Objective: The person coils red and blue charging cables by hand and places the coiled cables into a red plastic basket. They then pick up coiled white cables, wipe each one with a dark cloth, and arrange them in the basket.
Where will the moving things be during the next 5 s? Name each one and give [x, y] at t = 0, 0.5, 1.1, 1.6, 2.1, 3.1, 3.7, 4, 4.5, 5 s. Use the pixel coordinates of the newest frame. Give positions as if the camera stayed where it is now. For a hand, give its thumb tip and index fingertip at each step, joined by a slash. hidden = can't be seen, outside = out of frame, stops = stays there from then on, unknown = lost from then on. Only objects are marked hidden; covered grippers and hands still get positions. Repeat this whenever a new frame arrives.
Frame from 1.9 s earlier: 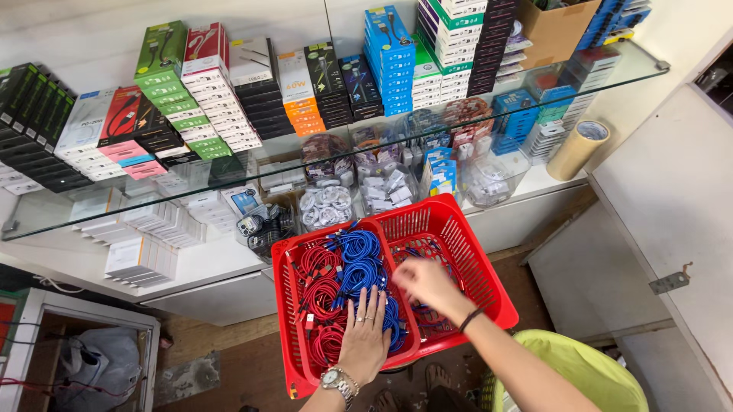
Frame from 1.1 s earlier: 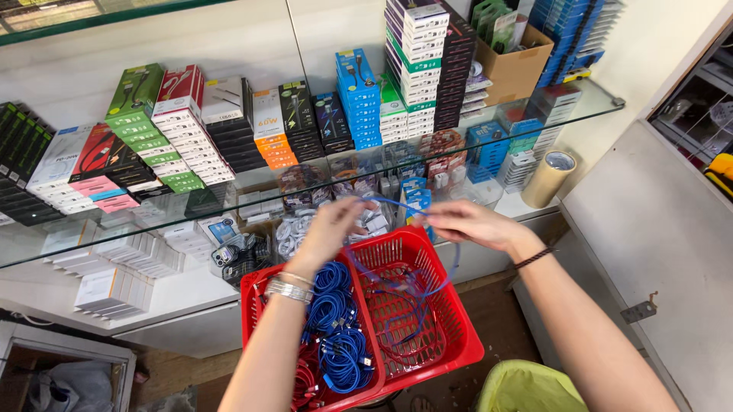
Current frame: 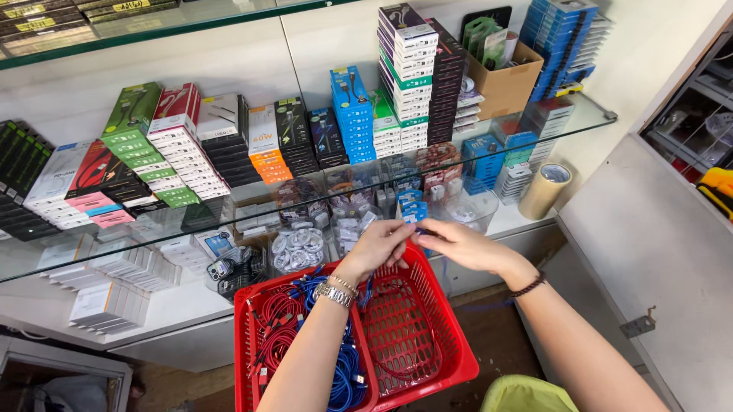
blue charging cable: [415, 233] [386, 224] [352, 248] [355, 262] [341, 250] [309, 252] [308, 271] [305, 284] [319, 286] [319, 286]
red charging cable: [407, 355] [407, 355] [407, 355] [407, 355] [407, 355] [407, 355] [407, 355] [406, 346] [405, 334] [384, 275]
left hand: [409, 225]/[410, 243] [369, 256]/[373, 281] [342, 253]/[345, 273] [354, 243]/[361, 263] [324, 227]/[339, 239] [334, 243]/[322, 249] [303, 261]/[302, 265] [335, 306]/[317, 274] [330, 296]/[316, 269] [383, 276]/[380, 254]
right hand: [430, 238]/[423, 231] [435, 188]/[431, 196] [400, 214]/[395, 217] [386, 229]/[384, 230] [373, 271]/[363, 271] [341, 317]/[334, 319] [320, 270]/[315, 261] [320, 284]/[317, 277] [419, 330]/[418, 318] [384, 267]/[380, 259]

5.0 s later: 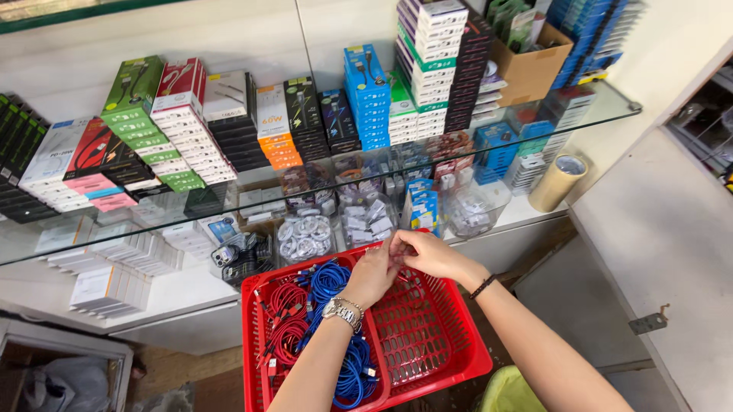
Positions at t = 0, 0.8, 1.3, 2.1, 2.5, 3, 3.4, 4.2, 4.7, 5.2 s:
red charging cable: [401, 263] [385, 238] [402, 207] [369, 224] [319, 212] [319, 239] [345, 239] [366, 277] [355, 265] [324, 256]
left hand: [397, 264]/[394, 242] [358, 247]/[360, 247] [384, 213]/[391, 208] [361, 217]/[366, 238] [307, 198]/[321, 195] [314, 204]/[325, 197] [331, 226]/[344, 234] [374, 248]/[375, 272] [354, 239]/[356, 263] [306, 235]/[315, 262]
right hand: [400, 256]/[395, 247] [405, 235]/[402, 246] [441, 226]/[434, 227] [388, 223]/[380, 218] [348, 274]/[342, 278] [345, 310]/[348, 313] [357, 262]/[355, 268] [401, 232]/[394, 237] [402, 233]/[394, 237] [351, 242]/[346, 249]

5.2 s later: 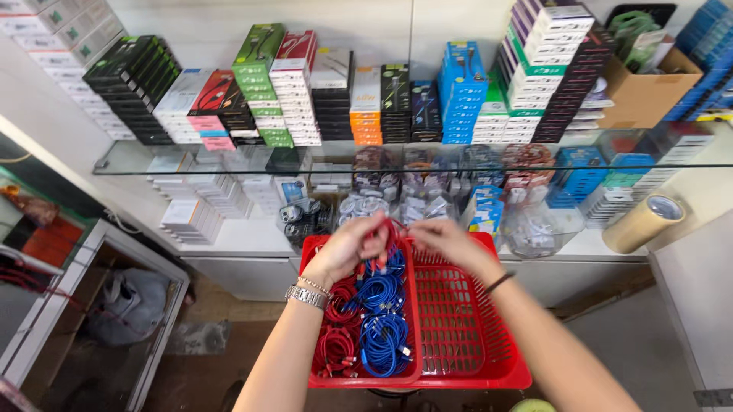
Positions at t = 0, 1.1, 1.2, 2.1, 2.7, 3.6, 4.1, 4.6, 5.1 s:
red charging cable: [384, 238] [347, 342] [348, 340] [340, 353] [451, 308] [528, 249] [515, 218] [522, 208] [522, 208]
small red plastic basket: [362, 316] [362, 316] [362, 316] [367, 315] [496, 273] [556, 219] [535, 199] [540, 191] [540, 191]
blue charging cable: hidden hidden hidden hidden hidden [397, 269] [397, 269] [397, 269] [393, 303]
left hand: [376, 212]/[379, 240] [347, 351]/[345, 310] [347, 352]/[345, 313] [317, 302]/[323, 296] [424, 258]/[426, 248] [489, 228]/[491, 214] [474, 207]/[472, 193] [444, 207]/[450, 207] [370, 239]/[380, 251]
right hand: [412, 231]/[405, 237] [348, 342]/[347, 325] [349, 343]/[352, 325] [412, 289]/[412, 284] [547, 272]/[543, 262] [591, 218]/[585, 212] [560, 184]/[553, 180] [583, 199]/[594, 193] [422, 264]/[420, 268]

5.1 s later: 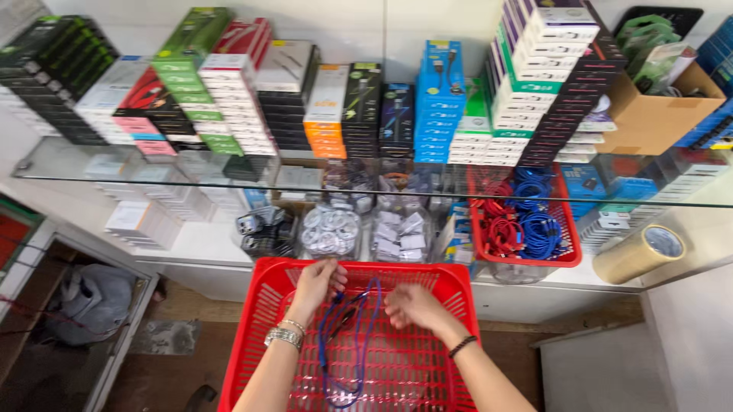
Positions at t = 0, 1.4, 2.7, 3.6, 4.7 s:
blue charging cable: [349, 338] [371, 319] [369, 294] [367, 290] [390, 317]
left hand: [333, 259]/[344, 272] [371, 301]/[360, 318] [382, 264]/[392, 276] [387, 287]/[381, 304] [380, 282]/[386, 305]
right hand: [388, 291]/[387, 294] [439, 295]/[436, 301] [374, 334]/[367, 346] [387, 345]/[379, 343] [404, 324]/[395, 316]

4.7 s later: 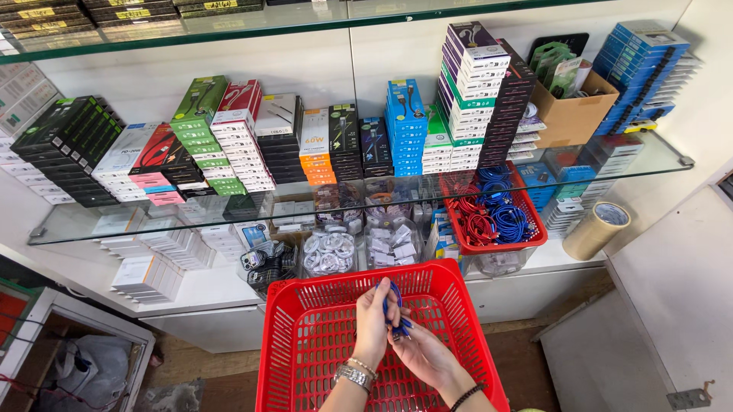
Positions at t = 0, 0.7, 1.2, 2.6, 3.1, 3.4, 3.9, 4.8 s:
blue charging cable: [395, 311] [449, 278] [500, 229] [508, 225] hidden hidden hidden hidden
short dark red cable: [359, 334] [359, 334] [359, 334] [428, 288] [494, 216] [489, 218] hidden hidden
clear plastic container: [329, 253] [329, 253] [329, 253] [329, 253] [329, 253] [329, 253] [329, 253] [338, 265]
left hand: [382, 280]/[390, 300] [439, 264]/[446, 280] [478, 261]/[482, 265] [428, 317]/[421, 302] [413, 302]/[413, 300] [408, 295]/[410, 295] [385, 288]/[386, 287] [346, 298]/[338, 300]
right hand: [409, 318]/[400, 314] [462, 283]/[452, 277] [508, 224]/[516, 216] [439, 280]/[433, 270] [493, 224]/[496, 203] [485, 222]/[483, 213] [410, 256]/[405, 254] [365, 268]/[366, 267]

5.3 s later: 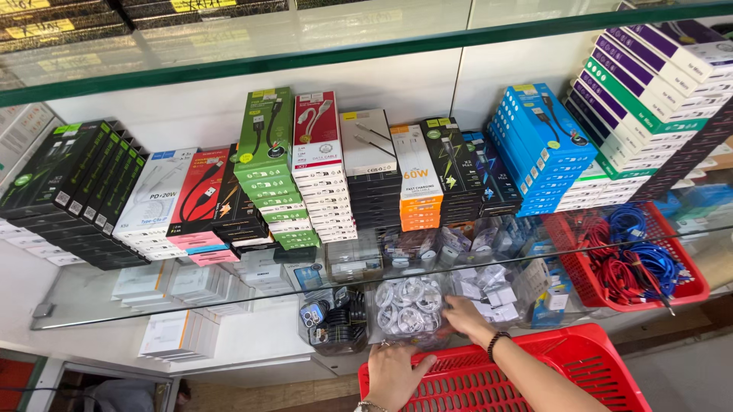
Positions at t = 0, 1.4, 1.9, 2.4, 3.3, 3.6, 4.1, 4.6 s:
clear plastic container: [409, 309] [383, 326] [397, 329] outside outside [570, 396] [623, 363] [610, 386]
bunch of coiled white cables: [409, 306] [384, 321] [396, 322] outside outside outside outside outside
left hand: [434, 359]/[418, 355] [343, 344]/[336, 307] [350, 333]/[331, 289] outside/[394, 389] outside outside [502, 403]/[490, 374] outside/[513, 386]
right hand: [440, 310]/[437, 299] [431, 341]/[430, 307] [458, 346]/[450, 312] outside/[498, 370] [427, 403]/[424, 386] [582, 322]/[550, 318] [708, 372]/[657, 340] [689, 403]/[646, 365]

